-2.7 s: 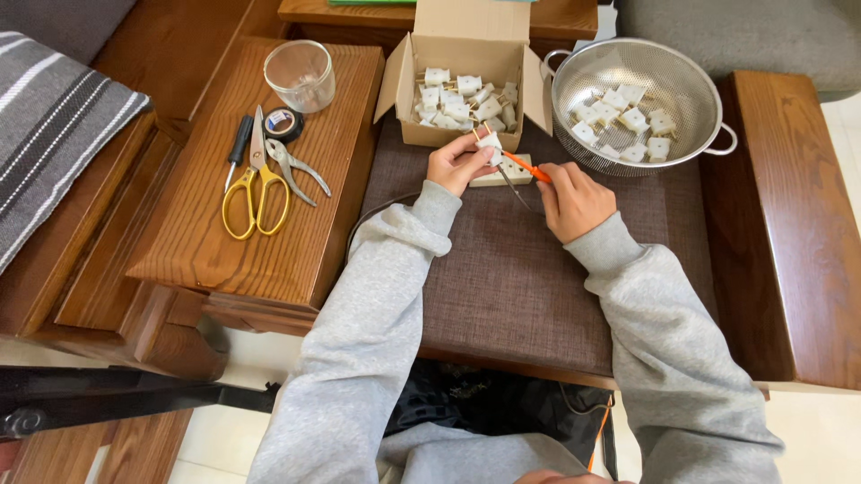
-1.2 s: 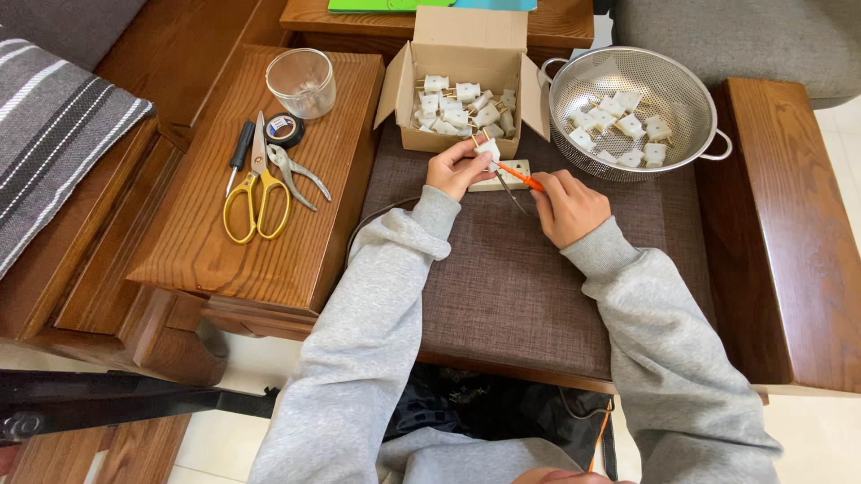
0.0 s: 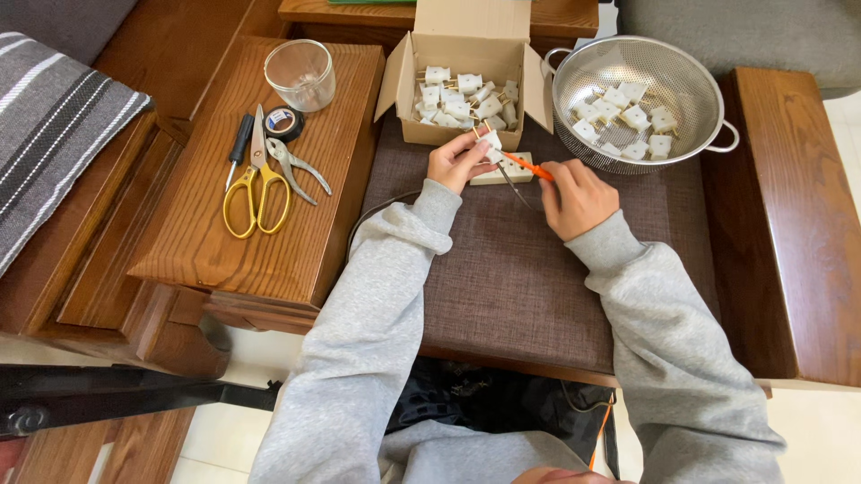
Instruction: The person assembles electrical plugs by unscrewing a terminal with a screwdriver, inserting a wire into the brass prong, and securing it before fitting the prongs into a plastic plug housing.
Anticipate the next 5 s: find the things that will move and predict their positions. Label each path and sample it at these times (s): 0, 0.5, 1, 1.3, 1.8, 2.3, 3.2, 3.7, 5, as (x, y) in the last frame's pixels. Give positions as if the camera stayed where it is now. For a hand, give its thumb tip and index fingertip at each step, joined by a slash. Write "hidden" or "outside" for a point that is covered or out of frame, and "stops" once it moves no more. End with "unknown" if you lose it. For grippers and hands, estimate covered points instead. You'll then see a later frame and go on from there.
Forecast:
left hand: (488, 143)/(486, 128) (490, 146)/(489, 127) (494, 150)/(490, 128) (496, 153)/(490, 126) stops
right hand: (543, 182)/(543, 168) (547, 177)/(546, 166) (546, 177)/(545, 168) (547, 178)/(545, 168) (545, 177)/(545, 167) (541, 183)/(540, 170) (564, 166)/(569, 177) (552, 177)/(559, 170) (560, 176)/(557, 171)

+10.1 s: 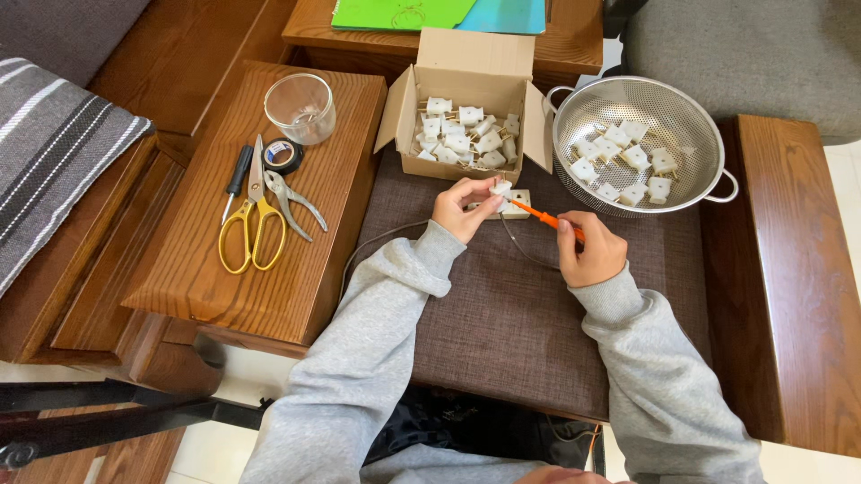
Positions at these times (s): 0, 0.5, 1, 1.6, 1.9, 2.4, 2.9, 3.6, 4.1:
orange screwdriver: (546, 218) (545, 217) (545, 219) (545, 218) (545, 217) (550, 217) (553, 219) (578, 197) (566, 201)
white plug housing half: (500, 192) (500, 191) (500, 191) (500, 190) (500, 190) (502, 192) (503, 195) (509, 211) (513, 239)
brown cord with brass prongs: (511, 237) (511, 236) (511, 237) (512, 237) (510, 237) (512, 238) (511, 240) (522, 255) (534, 278)
left hand: (501, 197)/(495, 176) (500, 197)/(494, 176) (500, 197)/(494, 175) (501, 198)/(495, 175) (501, 198)/(495, 176) (504, 200)/(496, 178) (504, 200)/(498, 177) (510, 208)/(510, 188) (515, 243)/(524, 221)
right hand: (564, 221)/(562, 220) (563, 221)/(562, 220) (563, 221)/(561, 220) (562, 222)/(561, 220) (556, 222)/(558, 220) (555, 224)/(569, 210) (571, 219)/(570, 213) (592, 207)/(587, 194) (579, 209)/(573, 197)

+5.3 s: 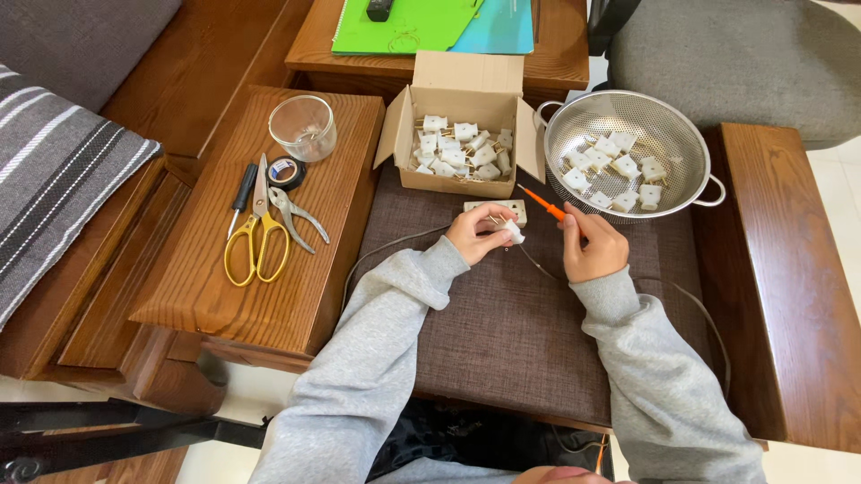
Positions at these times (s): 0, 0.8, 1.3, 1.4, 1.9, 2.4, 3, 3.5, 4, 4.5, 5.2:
orange screwdriver: (553, 210) (538, 221) stops
white plug housing half: (513, 233) (515, 232) (521, 240) (521, 239) (512, 246) (510, 245) (513, 245) (502, 242) (495, 239) (491, 243) (484, 248)
white plug housing half: hidden (517, 230) (521, 238) (523, 238) (539, 234) hidden hidden (544, 241) stops
brown cord with brass prongs: (537, 265) (521, 247) (516, 252) (520, 254) (524, 268) (507, 251) (517, 246) (536, 236) (564, 222) (581, 226) (585, 238)
left hand: (512, 231)/(515, 213) (514, 230)/(518, 211) (518, 236)/(517, 221) (519, 236)/(517, 223) (513, 238)/(516, 224) (515, 246)/(521, 225) (516, 242)/(520, 213) (503, 241)/(516, 210) (493, 228)/(509, 205) (479, 236)/(496, 237) (483, 241)/(513, 237)
right hand: (568, 218)/(563, 204) (521, 246)/(523, 225) (514, 253)/(524, 231) (516, 251)/(525, 230) (542, 236)/(545, 226) (521, 250)/(521, 230) (523, 250)/(516, 229) (551, 239)/(550, 216) (582, 240)/(580, 223) (599, 239)/(600, 237) (557, 237)/(556, 235)

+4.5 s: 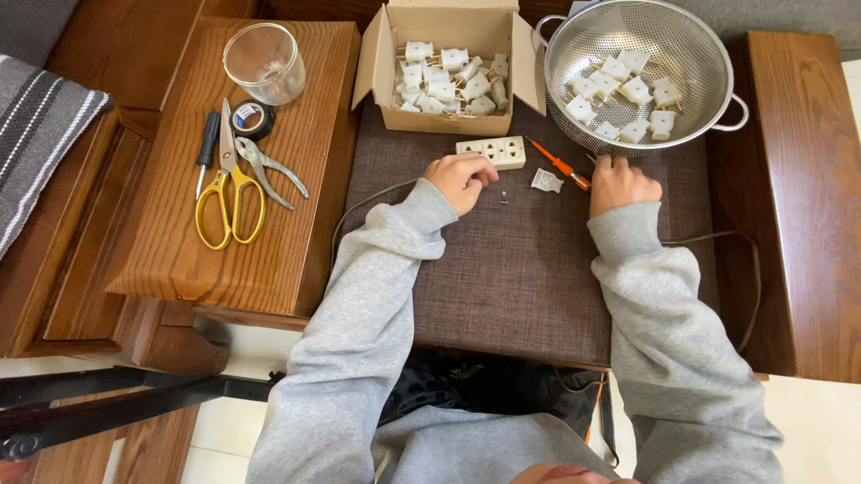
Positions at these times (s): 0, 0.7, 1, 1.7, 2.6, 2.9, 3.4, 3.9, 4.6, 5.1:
orange screwdriver: (561, 165) (561, 165) (561, 165) (561, 165) (561, 165) (561, 165) (561, 165) (556, 163) (556, 154) (536, 169)
brown cord with brass prongs: (593, 161) (605, 176) (605, 176) (605, 176) (579, 157) (553, 159) (508, 171) (485, 180) (493, 193) (484, 200)
left hand: (474, 180)/(492, 180) (479, 186)/(511, 180) (473, 166)/(494, 182) (473, 170)/(482, 190) (460, 157)/(476, 177) (477, 167)/(500, 174) (498, 152)/(509, 156) (472, 135)/(474, 116) (489, 149)/(492, 135) (493, 150)/(495, 138)
right hand: (605, 177)/(605, 174) (559, 177)/(558, 174) (502, 219)/(509, 226) (536, 208)/(538, 222) (584, 187)/(593, 182) (553, 183)/(558, 174) (518, 193)/(518, 184) (576, 186)/(583, 174) (568, 176)/(556, 162) (562, 177)/(554, 164)

